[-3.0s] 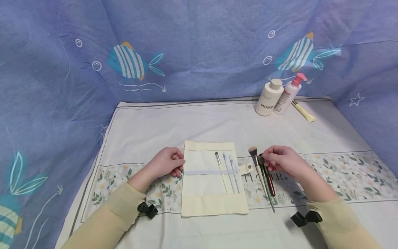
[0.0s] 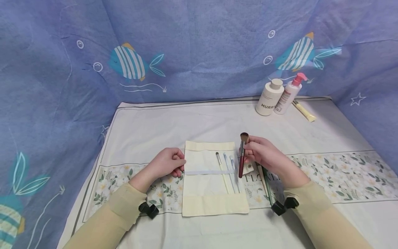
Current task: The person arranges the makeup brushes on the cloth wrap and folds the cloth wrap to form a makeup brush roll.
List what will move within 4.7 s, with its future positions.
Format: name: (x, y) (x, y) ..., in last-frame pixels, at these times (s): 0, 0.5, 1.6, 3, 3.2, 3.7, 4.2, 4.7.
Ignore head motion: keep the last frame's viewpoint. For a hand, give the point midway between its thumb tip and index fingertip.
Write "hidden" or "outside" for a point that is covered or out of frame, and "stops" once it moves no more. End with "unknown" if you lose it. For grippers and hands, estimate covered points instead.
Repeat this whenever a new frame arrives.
red-handled makeup brush: (243, 155) (236, 153) (220, 149) (217, 157) (216, 159) (215, 166) (214, 172) (214, 173)
right hand: (249, 148) (241, 145) (225, 142) (220, 149) (220, 150) (219, 157) (219, 160) (220, 154)

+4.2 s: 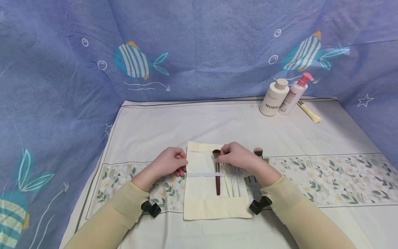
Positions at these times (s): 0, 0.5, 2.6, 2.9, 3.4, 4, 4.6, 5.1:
green makeup brush: (271, 185) (271, 185) (271, 185) (271, 185) (277, 184) (268, 176) (260, 169) (251, 163)
right hand: (222, 161) (224, 154) (270, 174) (270, 173) (272, 173) (261, 160) (254, 154) (246, 148)

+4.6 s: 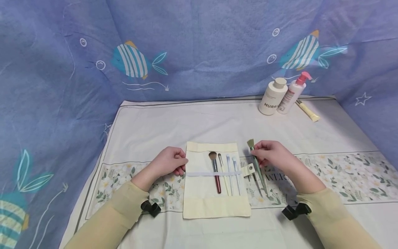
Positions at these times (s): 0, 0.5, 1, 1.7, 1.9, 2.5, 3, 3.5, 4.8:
green makeup brush: (259, 168) (250, 162) (240, 158) (220, 155) (216, 153) (212, 149) (212, 149) (210, 159) (204, 174)
right hand: (253, 153) (245, 147) (237, 145) (219, 141) (217, 140) (216, 138) (215, 138) (212, 143) (210, 160)

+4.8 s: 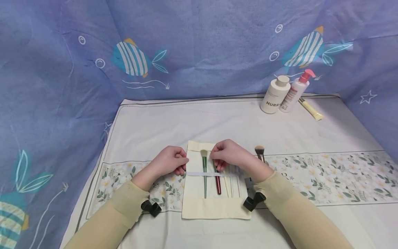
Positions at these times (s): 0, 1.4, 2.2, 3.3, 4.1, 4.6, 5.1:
cream-handled large makeup brush: (262, 159) (262, 159) (262, 171) (264, 168) (261, 163) (251, 161) (240, 158)
right hand: (211, 159) (264, 153) (262, 165) (265, 158) (258, 150) (250, 149) (243, 146)

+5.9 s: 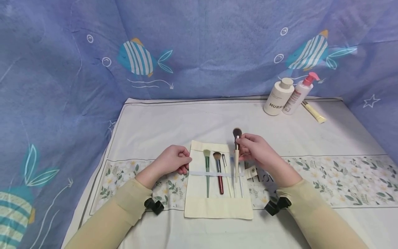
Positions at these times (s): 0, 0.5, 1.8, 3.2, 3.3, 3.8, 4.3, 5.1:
cream-handled large makeup brush: (237, 154) (219, 153) (204, 152) (199, 167) (198, 168) (198, 171) (203, 173) (203, 173)
right hand: (238, 143) (225, 142) (209, 143) (202, 158) (202, 159) (202, 159) (220, 155) (245, 162)

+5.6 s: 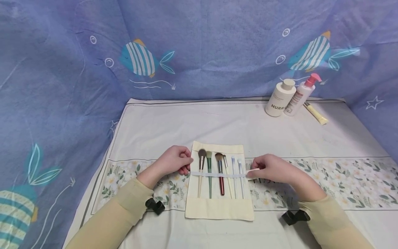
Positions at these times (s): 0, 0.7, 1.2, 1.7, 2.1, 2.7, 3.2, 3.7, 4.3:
cream cloth brush wrap: (219, 181) (222, 179) (226, 178) (229, 175) (232, 175) (231, 174) (227, 172) stops
left hand: (193, 160) (194, 149) (195, 151) (194, 155) (193, 161) (193, 169) (190, 181) (191, 189) (190, 191)
right hand: (252, 177) (255, 174) (256, 164) (257, 155) (253, 150) (246, 145) (235, 142) (228, 139) (225, 137)

